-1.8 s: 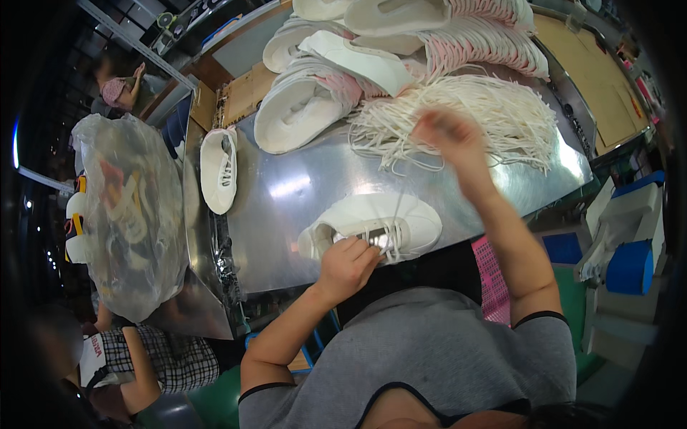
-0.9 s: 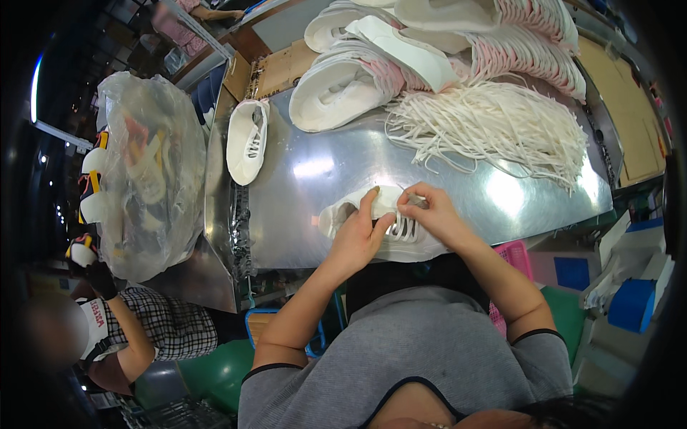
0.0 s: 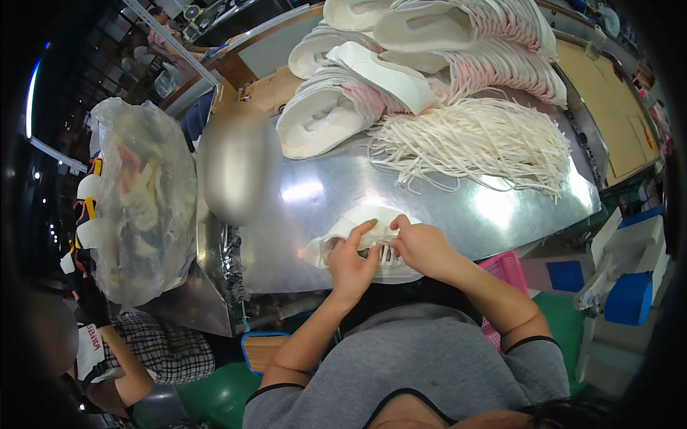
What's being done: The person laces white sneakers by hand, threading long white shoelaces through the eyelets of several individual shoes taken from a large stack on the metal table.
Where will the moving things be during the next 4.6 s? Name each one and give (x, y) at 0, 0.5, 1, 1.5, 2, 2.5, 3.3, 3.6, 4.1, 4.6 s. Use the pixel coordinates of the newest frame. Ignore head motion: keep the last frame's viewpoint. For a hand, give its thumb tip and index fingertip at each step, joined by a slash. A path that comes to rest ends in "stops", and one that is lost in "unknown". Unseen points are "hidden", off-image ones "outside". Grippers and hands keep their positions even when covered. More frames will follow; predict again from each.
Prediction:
white sneaker upper with pink heel: (372, 243) (370, 242) (372, 242) (370, 238) (369, 235) (380, 232) (385, 223) (390, 228) (387, 223) (386, 224)
white shoelace: (386, 253) (386, 252) (388, 249) (381, 250) (385, 242) (388, 234) (392, 222) (398, 231) (393, 222) (394, 223)
small metal lacing awl: hidden hidden hidden hidden (408, 219) (406, 231) (401, 251) (421, 254) (408, 232) (412, 253)
left hand: (381, 246)/(374, 224) (386, 245)/(370, 221) (382, 243)/(369, 223) (372, 244)/(367, 222) (372, 248)/(361, 220) (377, 238)/(371, 217) (372, 225)/(368, 204) (380, 255)/(374, 232) (383, 251)/(377, 237) (384, 248)/(376, 236)
right hand: (393, 242)/(395, 230) (388, 240)/(387, 223) (400, 243)/(399, 227) (393, 241)/(390, 223) (406, 223)/(404, 214) (387, 245)/(377, 239) (386, 255)/(382, 248) (405, 256)/(404, 252) (392, 235)/(393, 236) (402, 252)/(406, 251)

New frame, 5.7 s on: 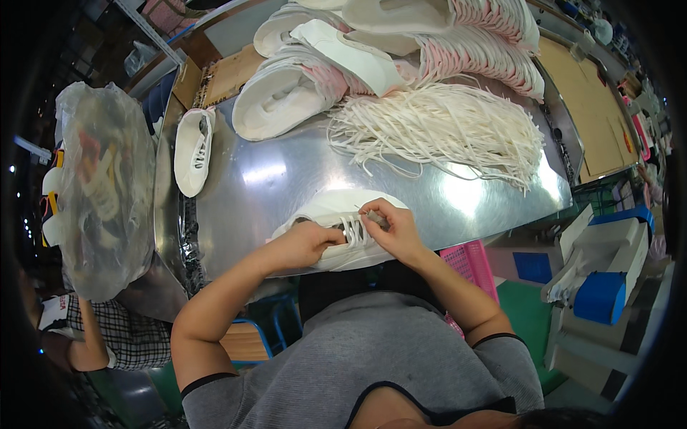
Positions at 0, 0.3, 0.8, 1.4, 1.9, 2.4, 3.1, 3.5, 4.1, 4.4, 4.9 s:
white sneaker upper with pink heel: (343, 227) (344, 228) (341, 229) (264, 228) (208, 132) (199, 140) stops
white sneaker upper with pink heel: (275, 104) (275, 104) (275, 104) (275, 104) (275, 104) (275, 104) (299, 209) (303, 238) (295, 214) (301, 220) (294, 238)
white shoelace: (353, 230) (351, 227) (355, 229) (299, 233) (205, 136) (196, 144) stops
white shoelace: hidden hidden hidden hidden hidden hidden (347, 170) (345, 183) (337, 183) (325, 220) (330, 220)
small metal lacing awl: (375, 217) (366, 246) (382, 217) (365, 213) (382, 238) (380, 235) (366, 221) (357, 212) (341, 213) (339, 224) (353, 209)
left hand: (331, 249)/(342, 248) (323, 242)/(338, 239) (320, 239)/(330, 231) (252, 225)/(249, 203) (243, 135)/(229, 119) (232, 136)/(228, 130) (295, 216)/(287, 199) (305, 229)/(305, 238) (307, 213)/(322, 206) (312, 216)/(319, 209) (321, 232)/(319, 220)
right hand: (363, 221)/(363, 214) (361, 253)/(355, 244) (373, 231)/(370, 221) (356, 217)/(353, 215) (369, 242)/(369, 234) (364, 239)/(363, 232) (314, 227)/(300, 224) (343, 215)/(339, 213) (326, 216)/(335, 203) (330, 227)/(339, 215) (336, 221)/(339, 209)

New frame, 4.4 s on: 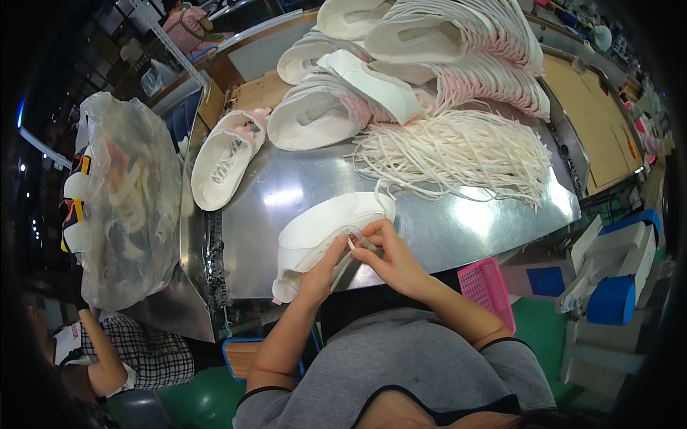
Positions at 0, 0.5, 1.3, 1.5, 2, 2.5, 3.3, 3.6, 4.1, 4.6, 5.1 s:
white sneaker upper with pink heel: (331, 240) (324, 257) (337, 249) (326, 244) (303, 222) (253, 192) (317, 236) (315, 241) (316, 241) (325, 233) (318, 239)
white shoelace: (354, 240) (358, 241) (368, 254) (357, 252) (339, 222) (281, 199) (354, 250) (339, 218) (339, 223) (337, 219) (346, 214)
small metal lacing awl: (367, 243) (380, 230) (398, 210) (381, 205) (360, 227) (371, 232) (390, 241) (350, 212) (350, 211) (362, 207) (375, 203)
left hand: (341, 237)/(347, 230) (350, 252)/(348, 241) (354, 258)/(356, 248) (337, 244)/(341, 240) (322, 248)/(321, 240) (279, 222)/(277, 211) (331, 257)/(326, 244) (330, 255)/(324, 237) (340, 236)/(332, 240) (338, 232)/(332, 235) (338, 250)/(341, 235)
right hand: (359, 247)/(367, 236) (364, 241)/(366, 230) (376, 228)/(387, 204) (358, 225)/(373, 199) (345, 228)/(347, 223) (297, 211)/(292, 219) (367, 254)/(368, 251) (332, 219)/(335, 218) (343, 213)/(345, 207) (356, 243)/(357, 237) (346, 247)/(347, 235)

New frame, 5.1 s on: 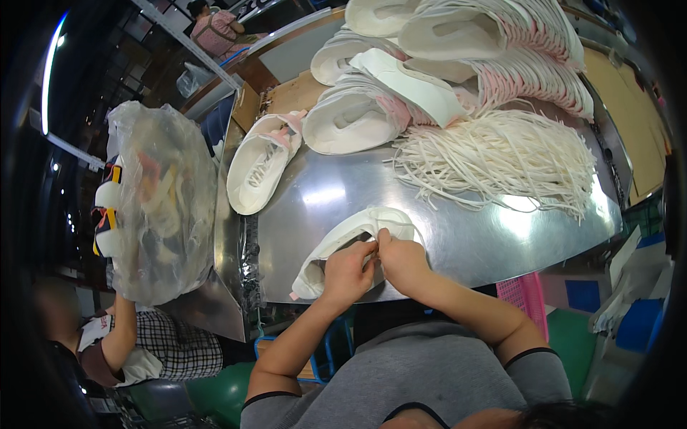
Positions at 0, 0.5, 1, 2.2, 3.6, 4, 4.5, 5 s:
white shoelace: (384, 223) (397, 264) (402, 267) (389, 277) (333, 232) (259, 271) (381, 265) (391, 263)
small metal lacing awl: (414, 213) (428, 209) (419, 219) (417, 224) hidden hidden (449, 206) (396, 234)
left hand: (375, 260)/(378, 245) (370, 270)/(372, 263) (373, 250)/(380, 246) (365, 248)/(366, 243) (266, 226)/(277, 222) (150, 298)/(148, 294) (353, 261)/(353, 257) (354, 267)/(350, 257)
right hand: (383, 256)/(384, 244) (414, 226)/(422, 205) (404, 232)/(414, 215) (401, 239)/(411, 223) (395, 224)/(393, 214) (394, 238)/(390, 226) (429, 215)/(423, 212) (383, 244)/(380, 234)

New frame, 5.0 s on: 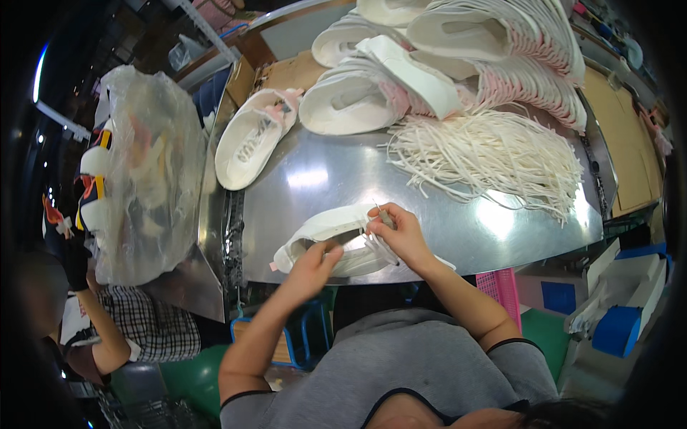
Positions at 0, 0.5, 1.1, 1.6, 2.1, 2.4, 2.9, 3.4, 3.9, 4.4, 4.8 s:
white sneaker upper with pink heel: (338, 240) (338, 241) (343, 243) (355, 233) (355, 242) (352, 240) (348, 234) (360, 235) (354, 233) (353, 232) (343, 238)
white shoelace: (378, 247) (372, 246) (375, 253) (395, 254) (389, 260) (274, 246) (256, 234) (373, 250) (364, 237) (370, 238) (365, 245)
small metal lacing awl: (384, 218) (376, 232) hidden hidden (367, 206) (373, 195) (373, 193) (378, 216) (382, 240) (386, 252) hidden
left hand: (342, 248)/(337, 238) (356, 237)/(354, 231) (358, 242)/(357, 237) (366, 237)/(365, 242) (357, 249)/(359, 241) (183, 285)/(179, 257) (152, 283)/(151, 261) (372, 274)/(368, 273) (364, 257)/(352, 245) (365, 253)/(355, 243) (362, 259)/(358, 251)
right hand: (371, 227)/(369, 217) (366, 245)/(369, 224) (381, 240)/(379, 231) (394, 216)/(391, 203) (372, 211)/(374, 204) (375, 202)/(378, 194) (371, 202)/(375, 195) (383, 260)/(378, 265) (364, 238)/(361, 239) (383, 257)/(385, 249) (383, 260)/(384, 255)

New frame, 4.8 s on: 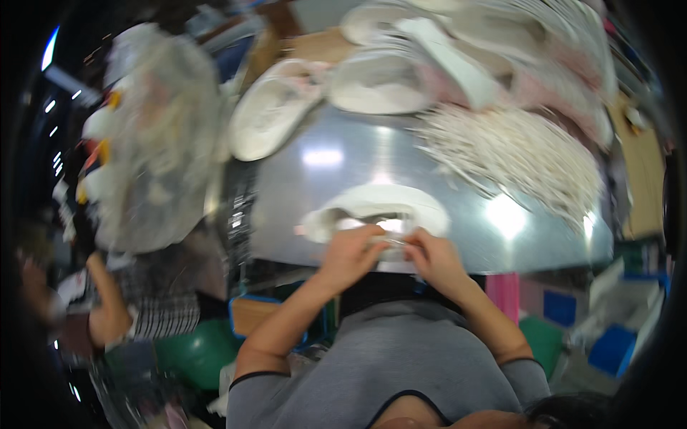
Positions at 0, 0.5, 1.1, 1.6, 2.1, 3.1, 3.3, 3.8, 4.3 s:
white sneaker upper with pink heel: (376, 219) (401, 228) (389, 228) (387, 230) (398, 238) (386, 241) (386, 239) (391, 237) (403, 231)
white shoelace: (395, 231) (397, 238) (400, 248) (410, 248) (439, 235) (408, 247) (409, 241) (410, 247) (419, 237)
small metal lacing awl: hidden hidden hidden (421, 229) (514, 172) (418, 223) (427, 225) (423, 238) (445, 233)
left hand: (390, 244)/(386, 235) (403, 246)/(401, 239) (389, 260)/(391, 256) (398, 263)/(399, 257) (394, 266)/(394, 259) (400, 236)/(395, 217) (401, 242)/(395, 219) (394, 240)/(391, 218) (395, 233)/(398, 212)
right hand: (410, 249)/(412, 244) (450, 239)/(449, 225) (405, 246)/(400, 235) (411, 241)/(410, 229) (461, 193)/(460, 179) (405, 233)/(404, 226) (419, 230)/(418, 218) (419, 244)/(423, 236) (438, 241)/(443, 232)

